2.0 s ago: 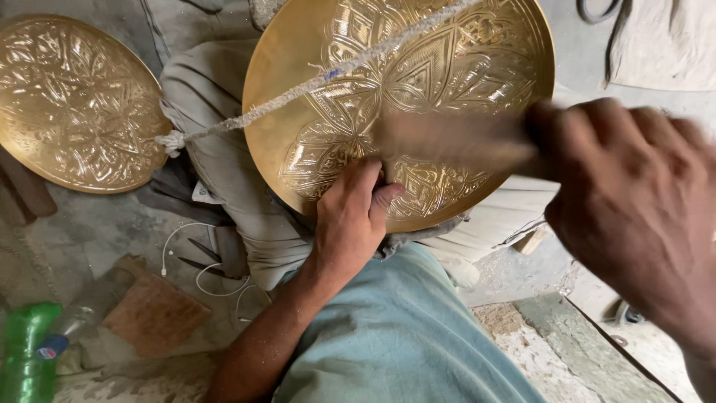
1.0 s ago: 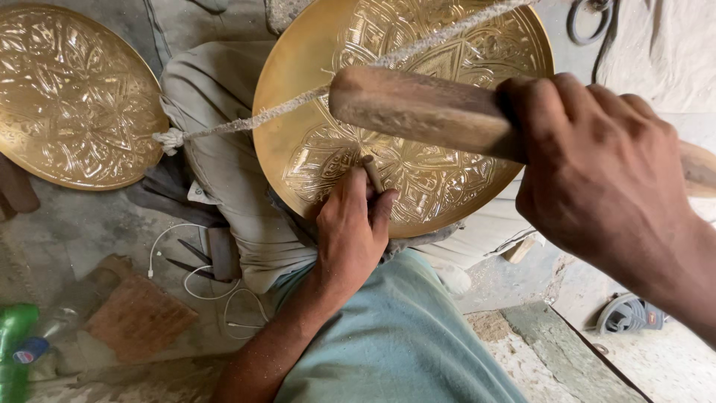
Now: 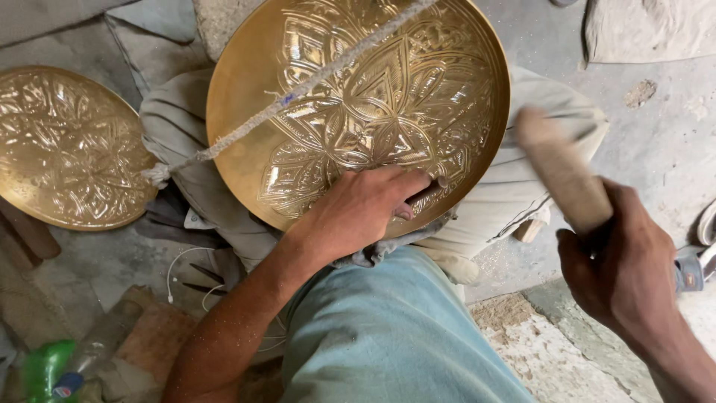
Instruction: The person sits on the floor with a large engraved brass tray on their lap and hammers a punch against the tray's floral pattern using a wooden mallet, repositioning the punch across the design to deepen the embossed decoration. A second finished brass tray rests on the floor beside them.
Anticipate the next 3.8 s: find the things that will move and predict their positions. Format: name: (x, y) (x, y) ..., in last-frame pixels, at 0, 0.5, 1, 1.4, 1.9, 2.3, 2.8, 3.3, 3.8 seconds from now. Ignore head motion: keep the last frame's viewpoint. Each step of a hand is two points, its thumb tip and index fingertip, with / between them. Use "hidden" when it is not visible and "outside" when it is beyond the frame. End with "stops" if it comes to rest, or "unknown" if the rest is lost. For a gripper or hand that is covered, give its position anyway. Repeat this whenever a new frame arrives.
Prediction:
wooden mallet: (576, 190) (524, 158) (500, 148) (484, 157) (519, 160) (533, 220) (522, 235) (526, 196) (487, 149)
metal punch: (425, 193) (355, 183) (343, 176) (350, 201) (372, 187) (410, 201) (435, 211) (347, 182) (346, 187)
left hand: (409, 206)/(425, 180) (378, 201)/(355, 188) (366, 195)/(348, 183) (373, 199)/(354, 181) (386, 201)/(370, 182) (404, 211)/(423, 186) (396, 218)/(439, 205) (363, 203)/(347, 171) (361, 204)/(346, 177)
right hand: (568, 229)/(590, 184) (557, 167)/(554, 134) (544, 159)/(524, 120) (526, 158)/(484, 119) (543, 156)/(524, 132) (547, 235)/(545, 196) (530, 253)/(542, 228) (536, 203)/(544, 180) (522, 177)/(509, 126)

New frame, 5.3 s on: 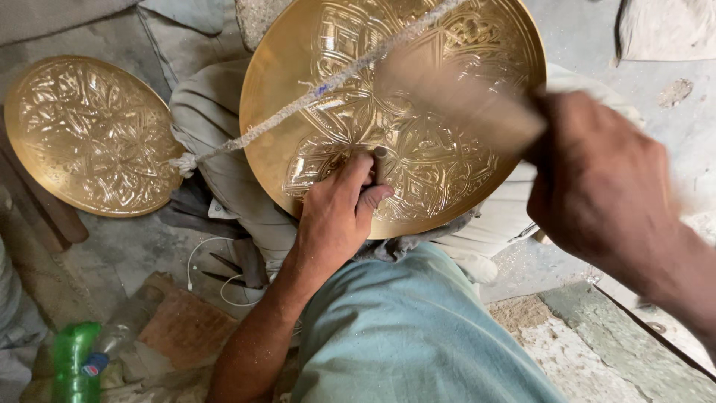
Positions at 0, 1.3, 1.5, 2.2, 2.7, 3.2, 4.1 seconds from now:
wooden mallet: (515, 123) (526, 145) (518, 97) (506, 120) (508, 134) (501, 122) (484, 110)
metal punch: (379, 166) (372, 172) (374, 170) (369, 172) (366, 174) stops
left hand: (392, 187)/(375, 163) (389, 185)/(369, 168) (387, 185)/(373, 164) (383, 186)/(369, 165) (383, 185)/(364, 147) (383, 187)/(369, 163) (379, 187)/(364, 160)
right hand: (552, 137)/(546, 103) (549, 143)/(525, 123) (533, 145)/(545, 78) (547, 145)/(530, 86) (540, 131)/(509, 103) (538, 137)/(513, 94) (519, 145)/(504, 89)

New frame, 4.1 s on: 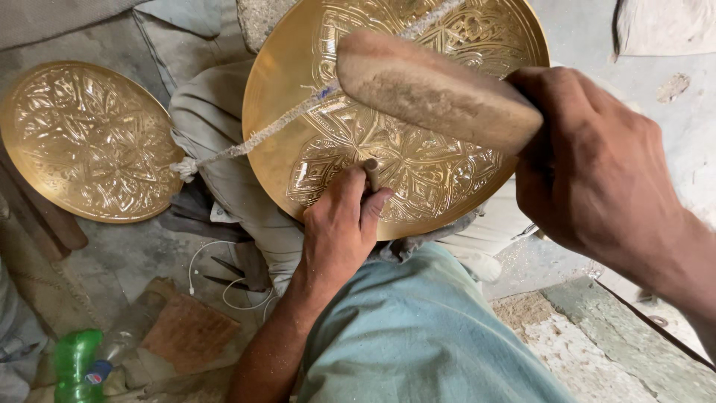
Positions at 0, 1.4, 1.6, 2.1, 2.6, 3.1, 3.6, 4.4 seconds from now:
wooden mallet: (498, 114) (528, 136) (508, 130) (504, 94) (600, 195) (548, 336) (548, 336) (506, 279)
metal punch: (373, 176) (370, 183) (365, 170) (365, 171) (379, 146) (254, 234) outside (340, 220)
large engraved brass tray: (395, 106) (395, 106) (395, 106) (395, 106) (395, 106) (402, 112) (417, 134) (393, 102)
beige stone slab: (264, 20) (264, 20) (264, 20) (264, 20) (264, 20) (264, 20) outside (298, 9)
left hand: (389, 192)/(372, 165) (388, 194)/(368, 170) (382, 190)/(361, 176) (385, 187)/(362, 178) (381, 142)/(359, 147) (274, 229)/(254, 205) outside (364, 243)/(349, 225)
right hand: (532, 149)/(517, 92) (536, 117)/(504, 98) (520, 103)/(491, 91) (547, 120)/(546, 68) (568, 224)/(588, 188) (548, 213)/(543, 172) (615, 197)/(591, 197) (491, 289)/(509, 259)

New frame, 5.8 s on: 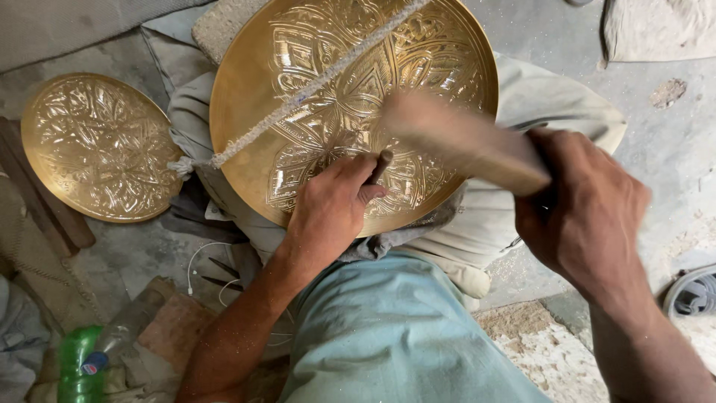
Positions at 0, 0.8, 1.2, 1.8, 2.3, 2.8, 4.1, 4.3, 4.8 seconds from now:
wooden mallet: (509, 159) (526, 236) (504, 240) (560, 228) (539, 234) (540, 230) (548, 226) (544, 225) (521, 225)
metal punch: (379, 168) (430, 209) (430, 209) (432, 207) (431, 206) (432, 204) (431, 200) stops
left hand: (384, 187)/(382, 156) (397, 214)/(429, 206) (407, 209)/(432, 207) (408, 211)/(428, 201) (404, 216)/(428, 201) (403, 212)/(428, 198) (405, 214)/(429, 195) (404, 214)/(424, 193) (404, 209)/(421, 191)
right hand: (529, 176)/(525, 143) (507, 261)/(529, 242) (504, 257)/(523, 232) (503, 259)/(523, 229) (492, 264)/(516, 236) (492, 259)/(511, 230) (500, 257)/(515, 224) (493, 262)/(507, 228) (498, 258)/(513, 224)

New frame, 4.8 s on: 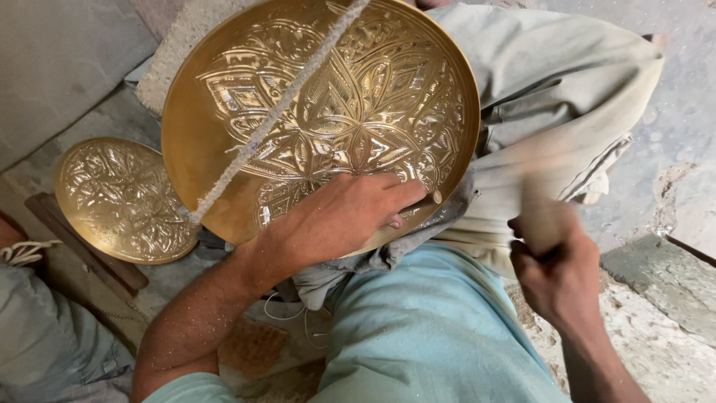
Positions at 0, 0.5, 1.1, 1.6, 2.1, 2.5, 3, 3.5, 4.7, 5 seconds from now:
wooden mallet: (543, 207) (525, 218) (574, 191) (551, 201) (564, 187) (517, 215) (523, 195) (515, 210) (558, 142) (516, 189)
metal punch: (425, 200) (420, 204) (418, 203) (398, 194) (407, 201) (407, 202) (404, 203) (396, 198) (387, 196) (381, 195)
left hand: (401, 220)/(416, 197) (397, 219)/(418, 197) (391, 216)/(411, 197) (390, 218)/(399, 183) (389, 217)/(408, 191) (389, 219)/(401, 199) (386, 218)/(399, 196) (374, 217)/(390, 195) (376, 216)/(384, 185) (379, 214)/(379, 181)
right hand: (524, 245)/(537, 203) (530, 241)/(547, 199) (524, 245)/(539, 205) (529, 243)/(551, 205) (520, 235)/(548, 193) (523, 239)/(530, 194) (518, 232)/(542, 193) (524, 229)/(523, 193) (521, 220)/(531, 164) (534, 204)/(530, 157)

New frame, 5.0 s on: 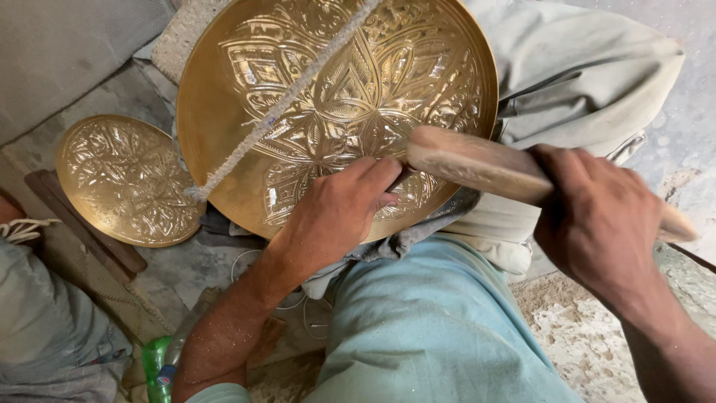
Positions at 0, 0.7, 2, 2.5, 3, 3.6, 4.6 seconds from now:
wooden mallet: (537, 179) (585, 117) (538, 151) (566, 107) (533, 113) (535, 156) (552, 184)
metal punch: (399, 177) (400, 174) (386, 172) (385, 174) (375, 171) (373, 181) (344, 201)
left hand: (396, 197)/(399, 163) (395, 196)/(396, 166) (391, 193)/(385, 163) (392, 196)/(382, 164) (388, 193)/(373, 163) (382, 194)/(372, 167) (363, 203)/(351, 185)
right hand: (555, 195)/(554, 147) (544, 185)/(568, 136) (557, 182)/(548, 129) (545, 170)/(574, 117) (534, 162)/(535, 121) (554, 162)/(535, 125) (579, 190)/(571, 146)

